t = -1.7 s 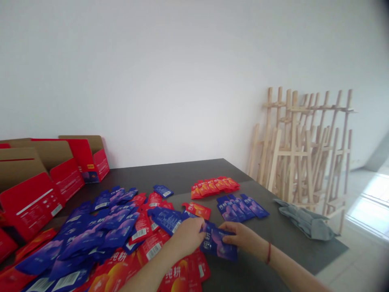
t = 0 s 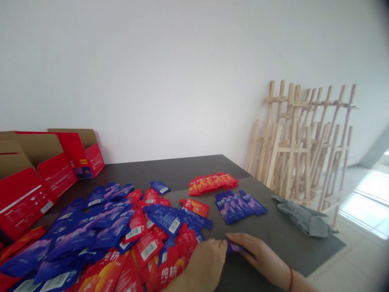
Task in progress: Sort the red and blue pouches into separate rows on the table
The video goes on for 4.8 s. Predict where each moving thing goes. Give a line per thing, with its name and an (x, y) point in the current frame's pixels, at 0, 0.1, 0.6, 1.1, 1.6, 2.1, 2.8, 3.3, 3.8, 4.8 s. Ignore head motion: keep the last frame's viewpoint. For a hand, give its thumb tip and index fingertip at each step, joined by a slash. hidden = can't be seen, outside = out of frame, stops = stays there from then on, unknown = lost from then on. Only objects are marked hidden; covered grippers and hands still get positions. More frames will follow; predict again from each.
blue pouch: (233, 246) (232, 243) (240, 253) (242, 236) (223, 207) (219, 208) (213, 213) (218, 212) stops
red pouch: (195, 208) (195, 208) (195, 208) (195, 208) (195, 208) (195, 208) (195, 208) (193, 207) (193, 207) (220, 243)
left hand: (218, 252)/(227, 245) (216, 248)/(226, 244) (222, 259)/(226, 258) (214, 250)/(217, 257) (216, 252)/(219, 254) (219, 253)/(220, 256) (217, 257)/(217, 253) (217, 255)/(217, 253) (218, 256)/(217, 254) (210, 244)/(208, 237)
right hand: (239, 254)/(226, 240) (238, 249)/(227, 242) (243, 244)/(231, 249) (248, 223)/(239, 228) (230, 218)/(216, 210) (221, 227)/(215, 211) (224, 233)/(218, 215) (196, 218)/(195, 204) (205, 212)/(196, 206) (227, 239)/(221, 238)

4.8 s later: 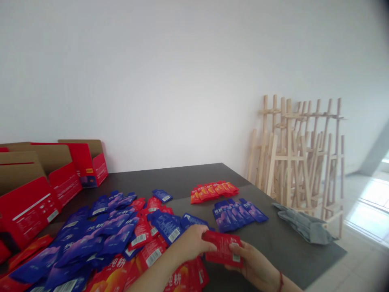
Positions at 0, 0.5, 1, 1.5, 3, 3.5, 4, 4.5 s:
red pouch: (222, 248) (228, 247) (230, 248) (233, 204) (195, 196) stops
blue pouch: (196, 221) (196, 221) (196, 221) (196, 221) (188, 216) (202, 225) (209, 219) (222, 231)
left hand: (214, 251)/(211, 245) (213, 253)/(213, 253) (210, 257)/(213, 257) (210, 243)/(210, 257) (204, 225)/(205, 232) (197, 217)/(199, 217) (212, 228)/(214, 230) (217, 248)/(220, 254)
right hand: (229, 246)/(223, 245) (234, 244)/(226, 242) (236, 247)/(228, 247) (238, 202)/(231, 206) (195, 231)/(192, 222) (193, 213)/(195, 215) (217, 222)/(217, 220) (222, 236)/(219, 230)

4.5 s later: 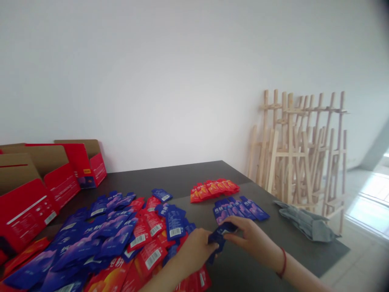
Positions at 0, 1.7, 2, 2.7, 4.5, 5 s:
blue pouch: (221, 234) (225, 258) (224, 222) (218, 218) (217, 214) (224, 211)
left hand: (217, 248)/(220, 254) (208, 247)/(217, 247) (206, 245)/(211, 228) (209, 247)/(213, 242) (224, 235)/(227, 222) (234, 230)/(235, 219)
right hand: (222, 237)/(219, 230) (245, 287)/(229, 279) (237, 223)/(224, 217) (222, 233)/(213, 221) (240, 201)/(240, 198) (244, 205)/(245, 201)

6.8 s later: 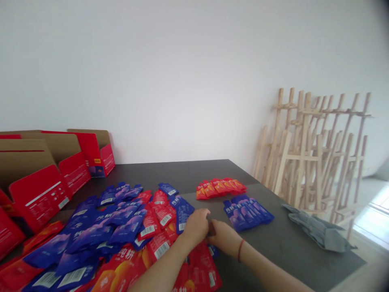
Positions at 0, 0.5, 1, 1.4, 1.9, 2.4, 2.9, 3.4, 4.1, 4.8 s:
blue pouch: (213, 248) (215, 242) (227, 227) (228, 230) (232, 234) (232, 217) (231, 215) stops
red pouch: (207, 264) (207, 264) (207, 264) (207, 264) (207, 264) (207, 264) (207, 264) (210, 266) (215, 254) (225, 232)
left hand: (203, 222)/(210, 214) (204, 221)/(211, 214) (217, 224)/(218, 224) (218, 234)/(218, 230) (211, 229)/(221, 230) (211, 222)/(218, 224) (209, 221)/(216, 221) (210, 220)/(217, 218) (210, 214)/(216, 213) (206, 201)/(209, 210)
right hand: (209, 241)/(210, 235) (217, 229)/(217, 234) (231, 221)/(224, 207) (232, 228)/(225, 228) (243, 243)/(227, 235) (235, 231)/(225, 219) (231, 231)/(224, 216) (213, 260)/(210, 241) (215, 229)/(216, 232) (226, 235)/(225, 241)

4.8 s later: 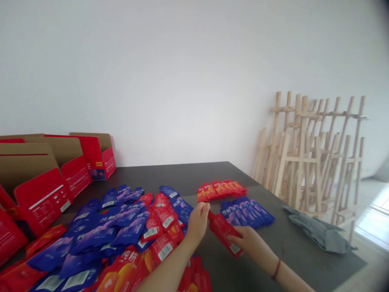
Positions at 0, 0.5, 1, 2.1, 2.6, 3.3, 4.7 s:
red pouch: (226, 234) (219, 234) (230, 226) (204, 196) stops
blue pouch: (184, 212) (184, 212) (184, 212) (184, 212) (182, 211) (229, 246) (232, 233)
left hand: (207, 203)/(210, 212) (213, 215)/(215, 213) (201, 204)/(201, 204) (200, 206)/(201, 203) (197, 203)/(199, 202) (217, 235)/(221, 232) (216, 227)/(224, 227)
right hand: (228, 237)/(226, 243) (229, 250)/(214, 233) (238, 233)/(224, 221) (199, 205)/(201, 192) (198, 235)/(194, 221) (234, 247)/(230, 235) (250, 246)/(230, 235)

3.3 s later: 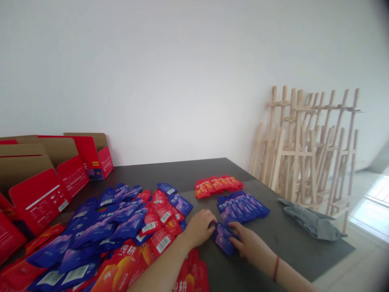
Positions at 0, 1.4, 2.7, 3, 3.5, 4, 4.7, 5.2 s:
blue pouch: (224, 238) (226, 226) (218, 209) (213, 212) stops
red pouch: (200, 273) (200, 273) (200, 273) (199, 279) (195, 279) (213, 268) (223, 245) (220, 235)
left hand: (213, 228)/(218, 226) (212, 221)/(220, 220) (202, 215)/(211, 207) (203, 215)/(211, 207) (203, 216)/(212, 208) (204, 213)/(212, 209) (218, 215)/(213, 226) (212, 206)/(209, 219)
right hand: (230, 239)/(226, 228) (244, 237)/(225, 228) (218, 228)/(217, 212) (214, 273)/(196, 256) outside (220, 268)/(207, 259) (226, 241)/(217, 230) (224, 233)/(213, 232)

